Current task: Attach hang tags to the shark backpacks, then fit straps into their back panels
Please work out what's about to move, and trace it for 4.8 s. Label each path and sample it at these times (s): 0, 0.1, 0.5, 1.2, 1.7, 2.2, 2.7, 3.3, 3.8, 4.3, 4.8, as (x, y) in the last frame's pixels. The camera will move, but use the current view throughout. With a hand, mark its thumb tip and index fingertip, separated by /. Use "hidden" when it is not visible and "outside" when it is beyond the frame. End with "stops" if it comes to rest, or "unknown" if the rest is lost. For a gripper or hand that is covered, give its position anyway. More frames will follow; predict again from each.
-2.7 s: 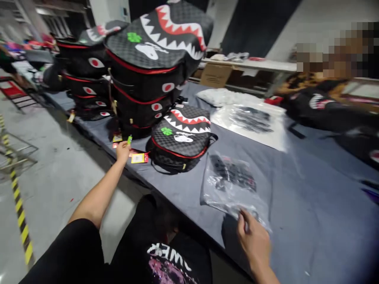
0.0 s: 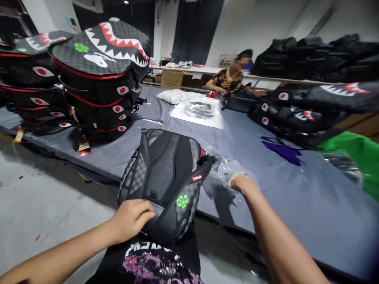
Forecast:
black checkered shark backpack: (163, 181) (164, 182) (167, 180) (164, 174) (158, 171) (160, 170) (166, 177) (169, 179) (161, 172) (155, 165) (154, 163)
green pen-shaped tool: hidden hidden (207, 176) (205, 188) (202, 189) (190, 184) (191, 180) (182, 147) (216, 175) (201, 181) (200, 180)
left hand: (155, 216)/(156, 215) (170, 219)/(175, 202) (175, 208)/(184, 198) (199, 179)/(194, 174) (187, 179)/(186, 171) (189, 166)/(185, 165) (189, 167)/(185, 166) (181, 152)/(179, 151) (194, 171)/(187, 169) (185, 171)/(180, 171) (183, 172)/(179, 172)

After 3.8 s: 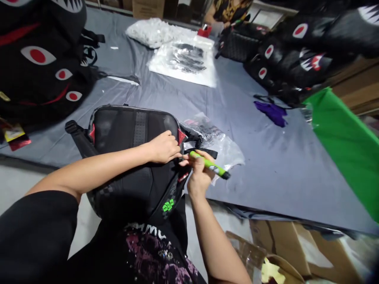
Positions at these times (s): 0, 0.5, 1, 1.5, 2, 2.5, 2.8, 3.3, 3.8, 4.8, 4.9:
black checkered shark backpack: (137, 162) (129, 153) (127, 149) (128, 148) (122, 159) (123, 204) (128, 202) (139, 191) (139, 186) (135, 185) (134, 185)
green pen-shaped tool: (210, 165) (189, 169) (187, 168) (188, 167) (185, 181) (170, 209) (154, 207) (169, 199) (168, 181) (158, 175) (156, 175)
left hand: (180, 156)/(171, 153) (167, 159)/(162, 158) (166, 160)/(161, 158) (167, 159)/(161, 157) (167, 155)/(154, 154) (153, 189)/(147, 184) (143, 166)/(147, 137) (148, 170)/(165, 138) (150, 163)/(166, 138) (153, 160)/(166, 138) (154, 160)/(167, 138)
right hand: (197, 157)/(194, 155) (175, 162)/(174, 163) (174, 161)/(172, 163) (173, 161)/(172, 163) (170, 171)/(173, 165) (168, 197)/(162, 192) (148, 190)/(142, 184) (155, 191)/(154, 176) (156, 177)/(154, 168) (148, 176)/(146, 170) (147, 175)/(147, 169)

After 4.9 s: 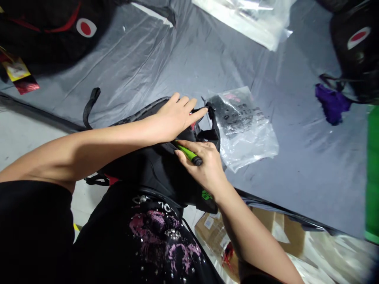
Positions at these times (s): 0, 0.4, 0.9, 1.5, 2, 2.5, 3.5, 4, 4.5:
green pen-shaped tool: (188, 153) (189, 154) (186, 153) (186, 154) (185, 153) (175, 150) (180, 150) (181, 103) (197, 124)
left hand: (184, 135)/(209, 110) (182, 129)/(205, 110) (181, 124)/(204, 110) (182, 125)/(204, 109) (180, 130)/(205, 109) (157, 132)/(192, 96) (158, 123)/(188, 100) (155, 134)/(180, 83) (153, 123)/(180, 91)
right hand: (178, 151)/(177, 144) (179, 151)/(177, 145) (178, 149)/(177, 144) (179, 149)/(177, 144) (179, 148)/(177, 145) (167, 146)/(166, 137) (171, 148)/(173, 137) (161, 125)/(169, 102) (184, 137)/(188, 113)

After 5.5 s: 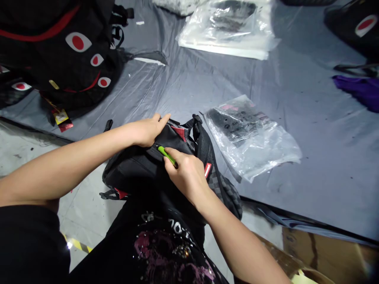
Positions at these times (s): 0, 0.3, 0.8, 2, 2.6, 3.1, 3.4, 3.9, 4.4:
black checkered shark backpack: (166, 172) (165, 171) (163, 171) (162, 170) (162, 168) (162, 168) (162, 168) (161, 172) (155, 174)
green pen-shaped tool: (166, 155) (166, 155) (163, 154) (161, 149) (163, 149) (162, 149) (159, 149) (159, 147) (154, 146)

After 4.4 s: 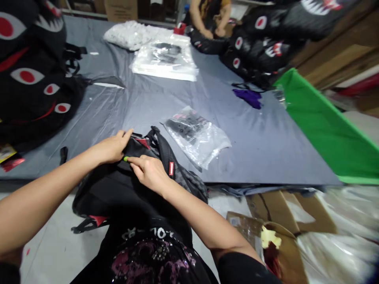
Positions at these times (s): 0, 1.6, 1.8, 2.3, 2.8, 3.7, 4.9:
black checkered shark backpack: (133, 185) (172, 180) (172, 180) (172, 180) (172, 180) (172, 180) (139, 187)
green pen-shaped tool: (127, 159) (177, 154) (179, 157) (181, 156) (178, 157) (229, 155) (157, 169)
clear plastic bag of black tags: (195, 136) (189, 136) (189, 136) (194, 127) (190, 120) (184, 123) (184, 123)
small black tag with pink logo: hidden hidden hidden hidden hidden (197, 150) (143, 167)
left hand: (123, 153)/(133, 130) (162, 112)/(162, 97) (189, 107)/(183, 101) (211, 87)/(208, 89) (193, 77)/(190, 80) (148, 118)/(150, 109) (121, 174)/(102, 149)
right hand: (135, 165)/(128, 160) (182, 152)/(177, 145) (181, 153)/(176, 144) (185, 150)/(181, 141) (185, 150)/(180, 143) (203, 151)/(200, 149) (157, 167)/(148, 165)

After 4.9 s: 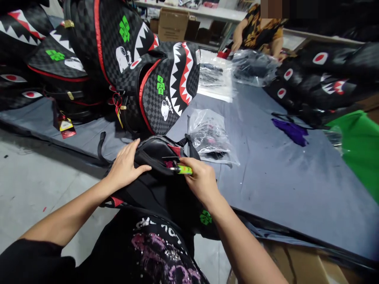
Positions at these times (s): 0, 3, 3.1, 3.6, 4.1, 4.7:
black checkered shark backpack: (160, 181) (273, 100) stops
green pen-shaped tool: (183, 170) (302, 145) (247, 148) (224, 153) (284, 183) (211, 195)
clear plastic bag of black tags: (210, 136) (210, 136) (210, 136) (241, 143) (246, 143) (246, 143)
black checkered shark backpack: (166, 88) (162, 97) (161, 96) (164, 130) (180, 173) (173, 172)
left hand: (151, 164)/(142, 139) (142, 66)/(131, 74) (136, 66)/(129, 77) (158, 108)/(149, 115) (180, 198)/(188, 178) (209, 185)/(213, 175)
right hand: (184, 168)/(176, 164) (283, 137)/(287, 132) (236, 148)/(237, 138) (222, 154)/(219, 149) (254, 164)/(248, 156) (212, 195)/(225, 184)

